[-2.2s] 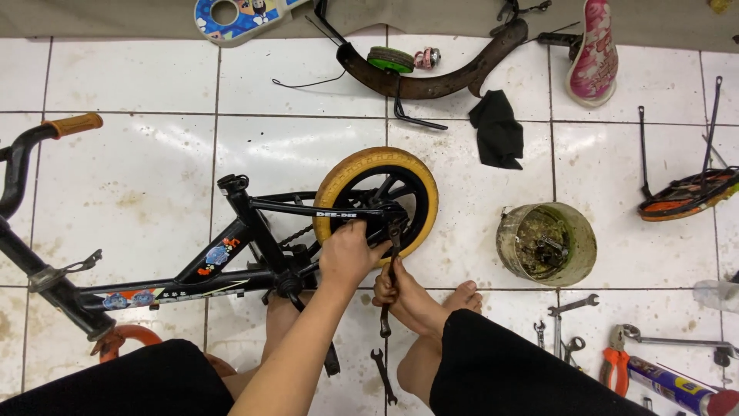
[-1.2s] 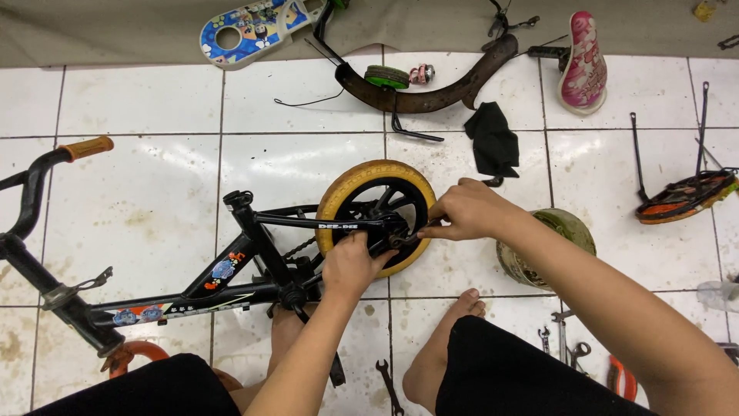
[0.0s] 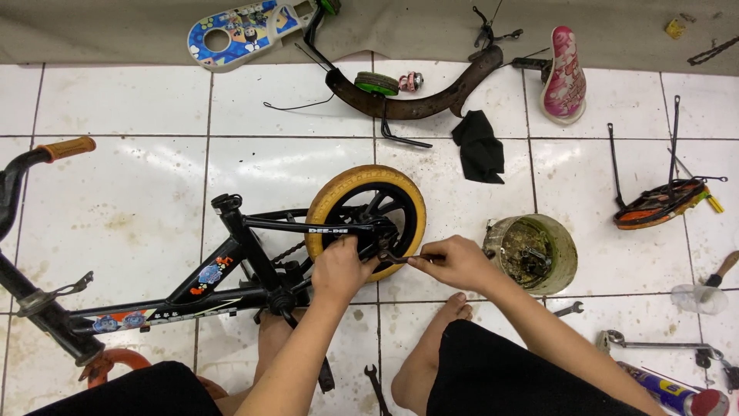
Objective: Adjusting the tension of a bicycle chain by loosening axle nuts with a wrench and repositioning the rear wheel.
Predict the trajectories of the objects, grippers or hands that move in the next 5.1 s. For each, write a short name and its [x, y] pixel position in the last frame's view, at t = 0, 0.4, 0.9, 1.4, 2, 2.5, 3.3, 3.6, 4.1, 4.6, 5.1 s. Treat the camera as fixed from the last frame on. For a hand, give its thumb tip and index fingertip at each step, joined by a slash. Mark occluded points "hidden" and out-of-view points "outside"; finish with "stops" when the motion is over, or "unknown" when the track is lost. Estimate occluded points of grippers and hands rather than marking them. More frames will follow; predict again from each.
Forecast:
long dark ring wrench: [439, 258] [441, 223] [442, 226] [437, 214] [435, 217] [382, 290] [441, 246] [446, 227] [438, 237] [394, 280] [393, 318]
left hand: [378, 259]/[352, 249] [379, 259]/[352, 250] [379, 258]/[351, 249] [380, 257]/[351, 248] [379, 258]/[351, 248] [373, 254]/[349, 243] [381, 255]/[355, 245] [383, 255]/[354, 246] [383, 255]/[353, 246] [375, 258]/[349, 251] [369, 257]/[336, 266]
right hand: [411, 263]/[428, 273] [409, 241]/[433, 241] [411, 240]/[434, 243] [410, 236]/[431, 232] [406, 237]/[424, 233] [388, 263]/[383, 289] [417, 250]/[432, 259] [415, 240]/[437, 243] [412, 244]/[424, 253] [401, 252]/[392, 282] [392, 315]/[390, 325]

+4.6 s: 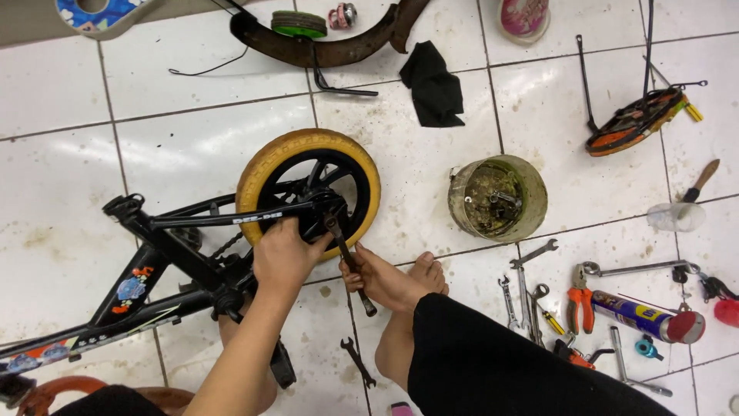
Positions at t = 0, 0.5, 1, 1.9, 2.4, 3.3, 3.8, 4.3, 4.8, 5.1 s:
long dark ring wrench: [351, 265] [359, 298] [353, 305] stops
black child's bicycle with yellow rear tire: [182, 257] [182, 261] [204, 243] [236, 254] [234, 256] [226, 252] [209, 253] [174, 264] [102, 273] [107, 312]
small metal nut: hidden hidden hidden hidden hidden hidden hidden [441, 247] [463, 325] hidden
left hand: [330, 239]/[298, 235] [324, 237]/[286, 254] [315, 240]/[282, 258] [316, 249]/[286, 238] [321, 244]/[291, 235] [324, 240]/[293, 231] [326, 238]/[293, 236] [331, 242]/[288, 237] [284, 251]/[246, 231] [206, 330]/[182, 283]
right hand: [353, 235]/[346, 269] [354, 300]/[355, 309] [487, 224]/[482, 212] [510, 195]/[504, 185] [467, 201]/[459, 177] [438, 235]/[433, 234] [437, 231]/[432, 222] [450, 238]/[437, 237] [489, 278]/[422, 305] [456, 388]/outside

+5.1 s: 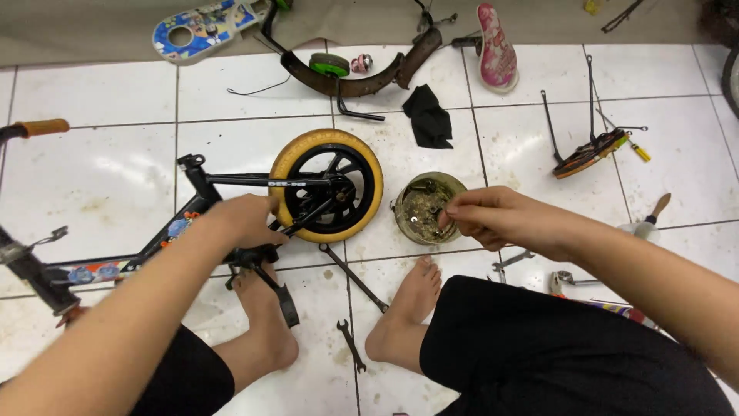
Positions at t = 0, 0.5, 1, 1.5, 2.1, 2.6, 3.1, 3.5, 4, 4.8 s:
long dark ring wrench: [353, 277] [353, 277] [353, 277] [353, 277] [353, 277] [353, 277] [353, 277] [353, 277] [353, 277] [410, 249]
black child's bicycle with yellow rear tire: [225, 216] [250, 199] [250, 199] [250, 199] [250, 199] [281, 211] [283, 205] [285, 208] [285, 210] [280, 212]
left hand: [284, 237]/[268, 211] [163, 284]/[154, 248] [180, 374]/[176, 369] [207, 359]/[192, 355] [197, 358]/[177, 358] [357, 232]/[347, 200] [379, 210]/[366, 192] stops
right hand: [448, 206]/[451, 230] [370, 245]/[374, 252] [337, 253]/[346, 259] [355, 239]/[362, 247] [433, 248]/[429, 246] [415, 218]/[412, 224] [392, 187]/[397, 207] [393, 194]/[399, 208] [393, 202]/[402, 215] [414, 229]/[403, 239]

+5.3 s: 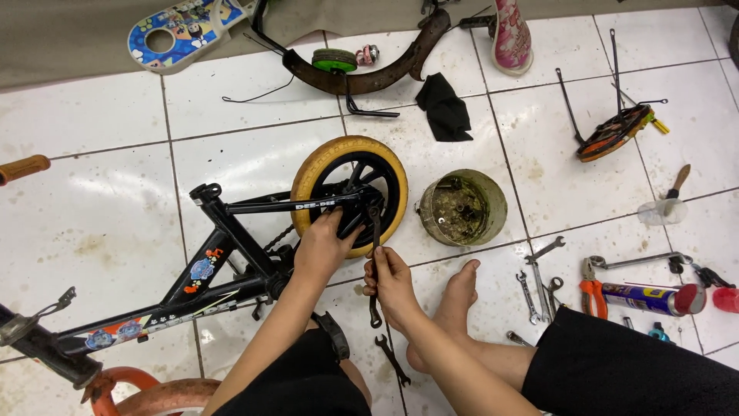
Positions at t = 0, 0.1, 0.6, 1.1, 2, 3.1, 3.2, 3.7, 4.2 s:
long dark ring wrench: [375, 266] [376, 265] [378, 268] [386, 259] [435, 185] [399, 252] [414, 240] [395, 152] [392, 262]
right hand: [379, 246]/[369, 258] [380, 244]/[371, 257] [381, 246]/[372, 262] [384, 241]/[378, 260] [413, 195]/[426, 199] [396, 237]/[395, 257] [403, 233]/[403, 247] [377, 194]/[386, 185] [389, 244]/[382, 260]

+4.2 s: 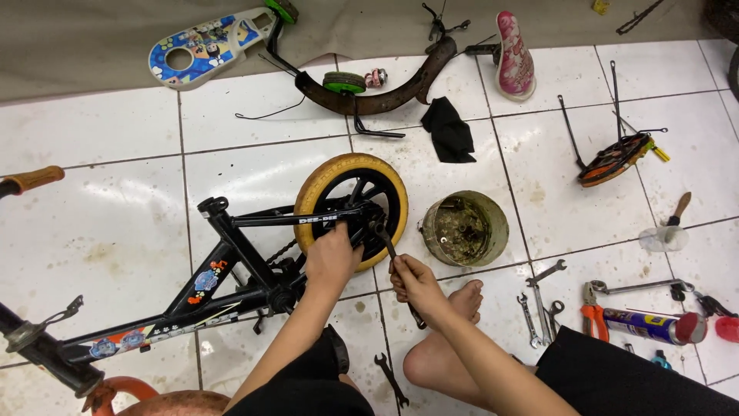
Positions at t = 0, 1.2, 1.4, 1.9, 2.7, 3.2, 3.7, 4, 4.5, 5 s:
long dark ring wrench: [400, 275] [399, 172] [413, 199] [406, 259] [418, 226] [438, 239] [440, 288] stops
right hand: [397, 257]/[390, 273] [391, 207]/[398, 200] [405, 217]/[407, 210] [400, 253]/[396, 263] [407, 232]/[404, 229] [424, 236]/[431, 248] [377, 228]/[378, 238] [370, 226]/[372, 243] [372, 225]/[380, 237] [366, 220]/[366, 241]

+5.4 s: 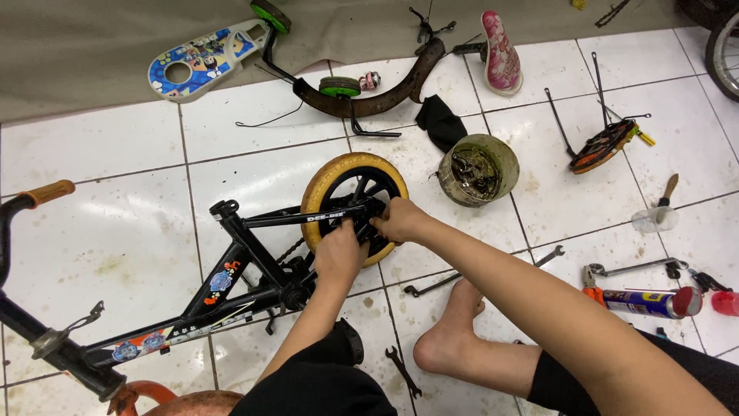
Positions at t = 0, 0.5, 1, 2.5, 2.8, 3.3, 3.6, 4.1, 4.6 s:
rusty axle nut: [374, 221] [371, 215] [373, 219] hidden [371, 215] [371, 219] [371, 221] [400, 208] [430, 194]
right hand: [375, 220]/[383, 233] [375, 217]/[389, 233] [378, 221]/[386, 237] [374, 216]/[378, 222] [374, 218]/[384, 222] [376, 219]/[381, 219] [373, 224]/[382, 221] [377, 221]/[381, 222] [427, 198]/[432, 182]

